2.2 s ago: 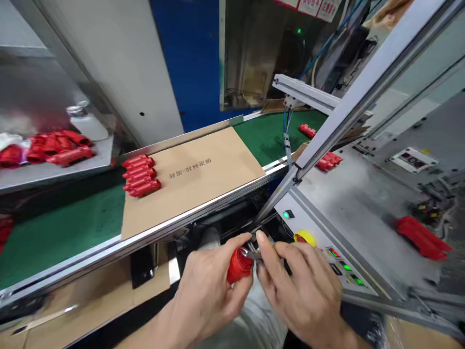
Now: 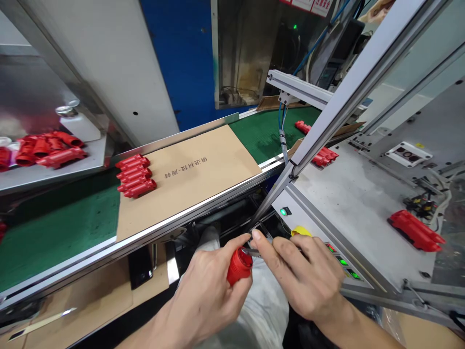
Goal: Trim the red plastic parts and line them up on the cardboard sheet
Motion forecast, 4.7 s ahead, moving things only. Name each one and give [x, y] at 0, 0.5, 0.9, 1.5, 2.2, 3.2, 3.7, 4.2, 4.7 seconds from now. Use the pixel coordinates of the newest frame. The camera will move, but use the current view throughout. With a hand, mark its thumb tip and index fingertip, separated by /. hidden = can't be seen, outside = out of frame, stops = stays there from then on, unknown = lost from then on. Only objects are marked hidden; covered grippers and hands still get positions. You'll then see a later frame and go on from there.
small metal cutters: [254, 252] [259, 247] [257, 255] [257, 254] [257, 254] [260, 253] [272, 251] [266, 263] [267, 264]
left hand: [238, 269]/[251, 238] [238, 270]/[253, 240] [244, 267]/[253, 233] [245, 269]/[256, 240] [244, 268]/[254, 237] [240, 267]/[253, 236] [238, 267]/[252, 237] [240, 273]/[258, 250] [241, 276]/[261, 248]

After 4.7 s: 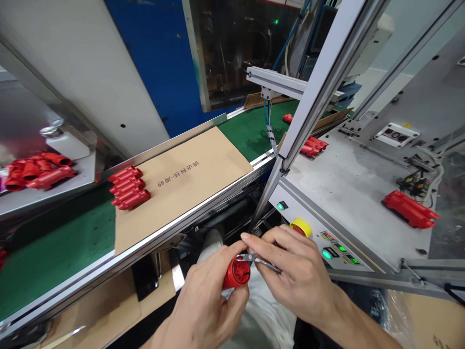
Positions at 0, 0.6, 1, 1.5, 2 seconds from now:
red plastic part: [236, 272] [234, 270] [233, 270] [205, 255] [162, 247]
small metal cutters: [258, 260] [253, 256] [259, 248] [257, 248] [230, 272]
left hand: [234, 275]/[251, 244] [231, 273]/[247, 239] [230, 274]/[249, 239] [202, 264]/[212, 236] [148, 228]/[167, 216]
right hand: [263, 251]/[243, 234] [258, 248]/[240, 233] [254, 245]/[240, 233] [251, 249]/[245, 242] [222, 269]/[225, 273]

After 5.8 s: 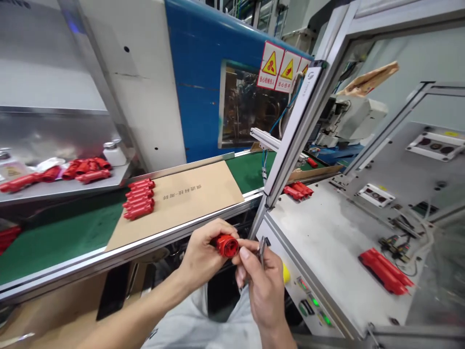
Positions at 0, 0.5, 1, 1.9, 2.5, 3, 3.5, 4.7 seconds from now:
small metal cutters: [262, 251] [249, 246] [237, 244] [250, 243] [239, 254] [231, 249] stops
red plastic part: [226, 245] [219, 249] [206, 244] [210, 240] [213, 247] [211, 252] stops
left hand: [232, 243]/[235, 240] [224, 232]/[225, 238] [214, 228]/[213, 231] [211, 230]/[216, 230] [216, 251]/[225, 232] [208, 255]/[225, 236] stops
right hand: [243, 249]/[236, 243] [228, 242]/[224, 241] [215, 238]/[212, 233] [240, 235]/[229, 247] [244, 256]/[240, 230] [237, 252]/[235, 226] [238, 252]/[239, 226] [243, 252]/[236, 228]

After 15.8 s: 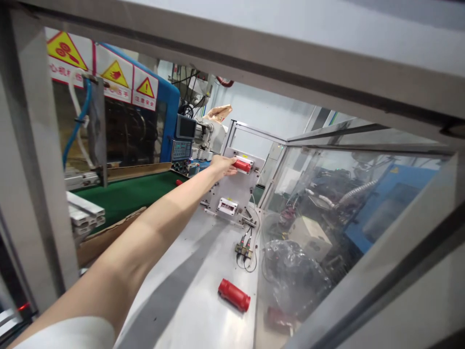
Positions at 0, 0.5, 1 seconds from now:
red plastic part: [241, 166] [243, 166] [212, 231]
left hand: [237, 157]/[236, 160] [237, 159]/[236, 162] [197, 226]/[200, 225]

